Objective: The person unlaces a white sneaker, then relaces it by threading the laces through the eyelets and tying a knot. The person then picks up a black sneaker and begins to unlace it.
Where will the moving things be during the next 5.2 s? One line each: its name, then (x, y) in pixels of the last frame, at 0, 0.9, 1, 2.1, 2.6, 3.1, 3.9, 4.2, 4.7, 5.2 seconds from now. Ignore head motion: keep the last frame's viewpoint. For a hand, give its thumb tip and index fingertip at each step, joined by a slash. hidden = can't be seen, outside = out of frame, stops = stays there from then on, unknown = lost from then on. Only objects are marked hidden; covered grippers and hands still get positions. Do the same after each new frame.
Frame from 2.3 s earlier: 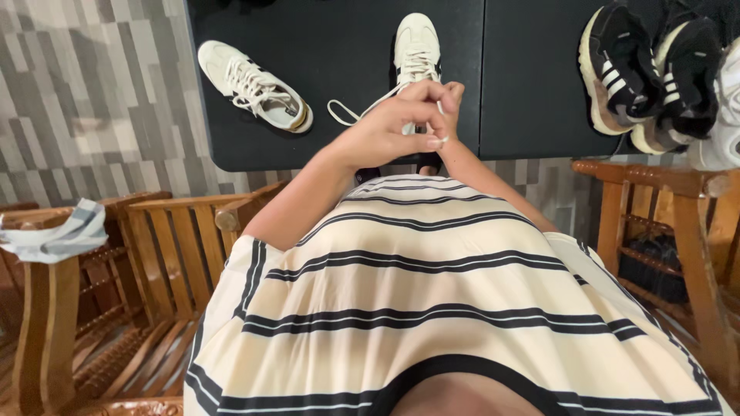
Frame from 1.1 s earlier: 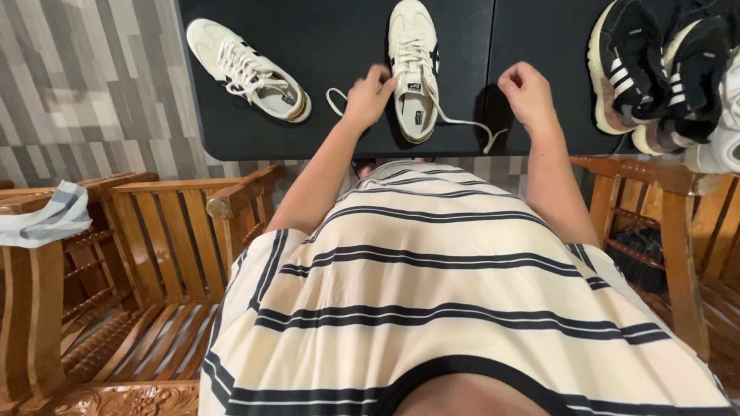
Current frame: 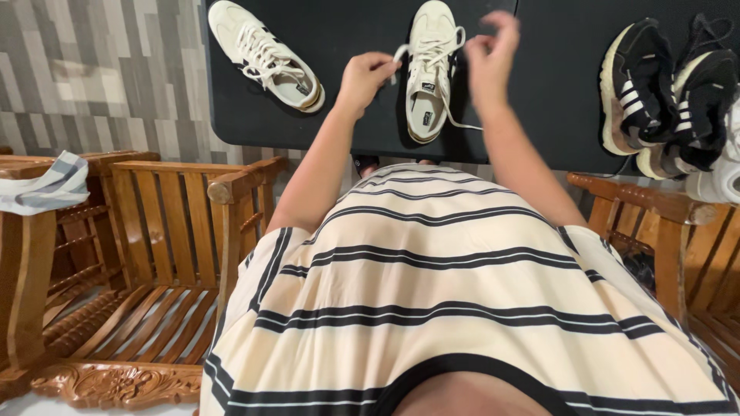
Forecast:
left hand: (395, 68)/(396, 67) (420, 90)/(415, 69) (421, 93)/(413, 70) (421, 90)/(417, 73) (429, 87)/(429, 75) (426, 84)/(428, 76) (433, 108)/(434, 101) (426, 103)/(436, 85) (433, 105)/(438, 84) (430, 99)/(426, 99)
right hand: (466, 45)/(478, 28) (427, 79)/(431, 76) (428, 80)/(432, 78) (559, 78)/(567, 68) (451, 72)/(453, 70) (442, 75)/(441, 73) (439, 90)/(435, 76) (425, 105)/(418, 93) (541, 95)/(527, 89) (437, 120)/(433, 127)

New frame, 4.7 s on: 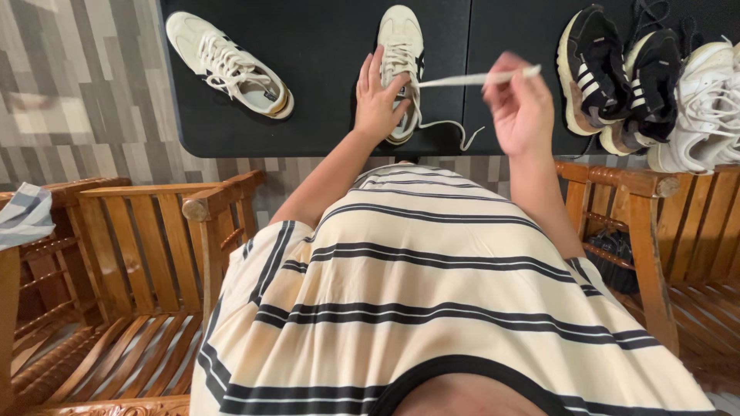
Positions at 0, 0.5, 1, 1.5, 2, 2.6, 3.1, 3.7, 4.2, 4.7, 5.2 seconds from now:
left hand: (405, 103)/(408, 82) (401, 97)/(397, 97) (380, 86)/(388, 91) (385, 68)/(382, 65) (373, 72)/(373, 64) (379, 77)/(377, 65) (381, 91)/(373, 65) (379, 88)/(369, 69) (410, 96)/(408, 87) (303, 67)/(305, 76) (391, 104)/(392, 95)
right hand: (505, 82)/(491, 77) (411, 116)/(407, 124) (403, 24)/(393, 27) (388, 8)/(377, 9) (389, 85)/(393, 78) (385, 79)/(388, 77) (404, 92)/(401, 86) (560, 88)/(559, 95) (476, 50)/(478, 44) (444, 65)/(444, 62) (412, 88)/(410, 85)

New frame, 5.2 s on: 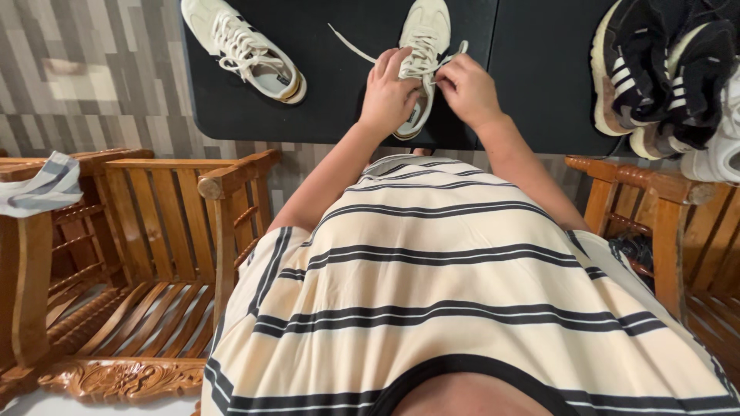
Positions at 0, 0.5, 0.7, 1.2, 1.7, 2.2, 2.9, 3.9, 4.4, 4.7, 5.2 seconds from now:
white sneaker with black stripes: (421, 67) (421, 67) (423, 68) (429, 63) (433, 59) (435, 53) (424, 61) (418, 56) (416, 58) (418, 59) (420, 53)
left hand: (417, 96)/(419, 86) (420, 90)/(422, 82) (419, 92)/(420, 89) (423, 118)/(422, 100) (436, 110)/(435, 75) (430, 94)/(423, 74) (377, 76)/(379, 83) (398, 67)/(394, 61) (407, 90)/(399, 67) (408, 88)/(395, 72) (430, 99)/(440, 89)
right hand: (440, 80)/(439, 76) (432, 91)/(429, 74) (432, 102)/(433, 76) (439, 90)/(437, 84) (422, 143)/(423, 143) (540, 70)/(547, 55) (444, 27)/(442, 35) (417, 83)/(417, 72) (415, 78)/(419, 75) (458, 107)/(460, 109) (508, 83)/(514, 69)

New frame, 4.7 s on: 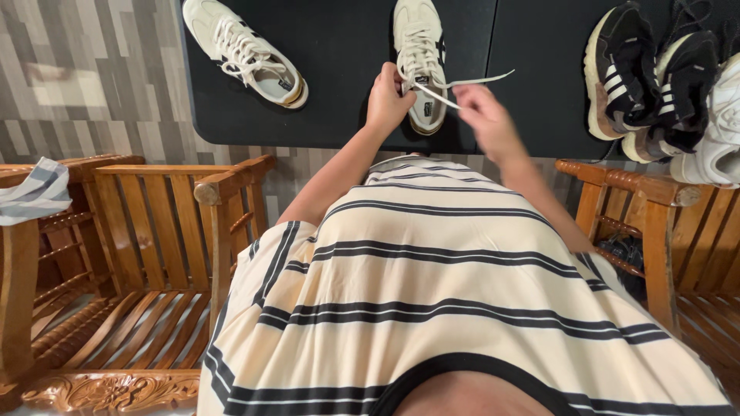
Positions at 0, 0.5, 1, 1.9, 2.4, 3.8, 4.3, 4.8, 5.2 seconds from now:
white sneaker with black stripes: (421, 65) (424, 58) (418, 65) (432, 57) stops
left hand: (411, 93)/(399, 78) (434, 103)/(444, 93) (432, 94)/(437, 91) (455, 100)/(457, 96) (458, 33)/(465, 23) (436, 74)/(434, 67) (407, 61)/(409, 59) (413, 58)/(419, 61) (433, 66)/(439, 60)
right hand: (462, 111)/(464, 113) (510, 88)/(517, 74) (450, 90)/(446, 75) (456, 71)/(460, 68) (446, 68)/(445, 66) (445, 55)/(442, 62) (455, 73)/(455, 66) (457, 63)/(458, 64) (437, 61)/(434, 55)

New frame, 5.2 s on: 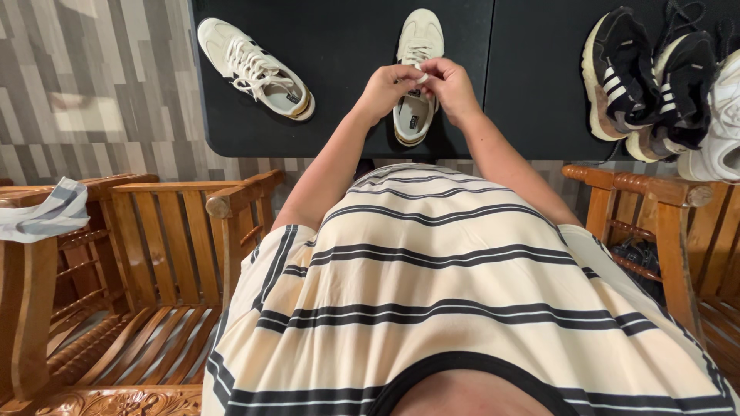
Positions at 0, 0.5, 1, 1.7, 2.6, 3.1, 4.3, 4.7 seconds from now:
white sneaker with black stripes: (416, 76) (416, 78) (414, 79) (416, 81) (515, 11) outside outside outside
white sneaker with black stripes: (254, 70) (254, 70) (254, 70) (254, 70) (254, 70) (254, 70) (254, 70) (350, 34)
left hand: (418, 81)/(424, 75) (418, 86)/(411, 79) (419, 84)/(413, 77) (416, 78)/(414, 73) (403, 46)/(403, 41) (504, 4)/outside outside (363, 83)/(351, 61)
right hand: (423, 76)/(419, 70) (420, 74)/(425, 72) (423, 86)/(424, 81) (424, 96)/(426, 88) (507, 96)/(521, 71) outside (526, 1)/outside (392, 41)/(383, 6)

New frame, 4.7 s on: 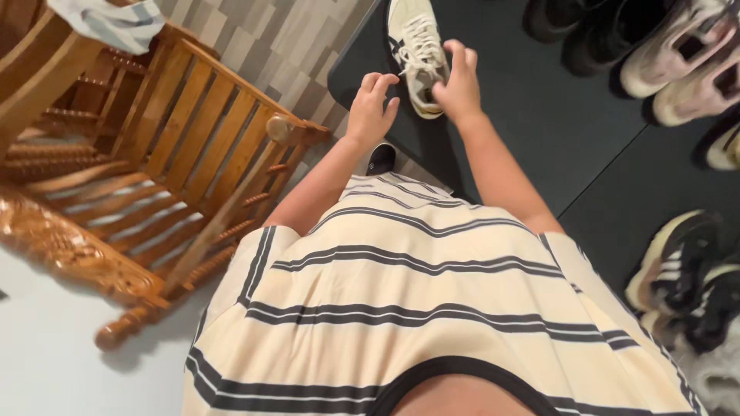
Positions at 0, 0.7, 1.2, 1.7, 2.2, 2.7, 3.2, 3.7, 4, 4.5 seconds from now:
white sneaker with black stripes: (419, 51) (447, 86) (437, 91) (428, 84) (422, 85) (422, 84) (423, 88) (435, 99) (437, 99) (439, 94)
left hand: (397, 101)/(396, 79) (428, 103)/(426, 98) (373, 33)/(380, 36) (397, 104)/(409, 96) (396, 100)/(399, 98) (369, 84)/(376, 80) (385, 95)/(381, 86) (394, 108)/(398, 92) (398, 95)/(399, 89) (404, 106)/(408, 90)
right hand: (441, 81)/(448, 49) (426, 127)/(437, 124) (469, 151)/(465, 142) (423, 110)/(420, 99) (409, 108)/(411, 99) (493, 107)/(496, 107) (415, 95)/(419, 93) (430, 94)/(434, 95) (426, 109)/(429, 108) (438, 99)/(441, 100)

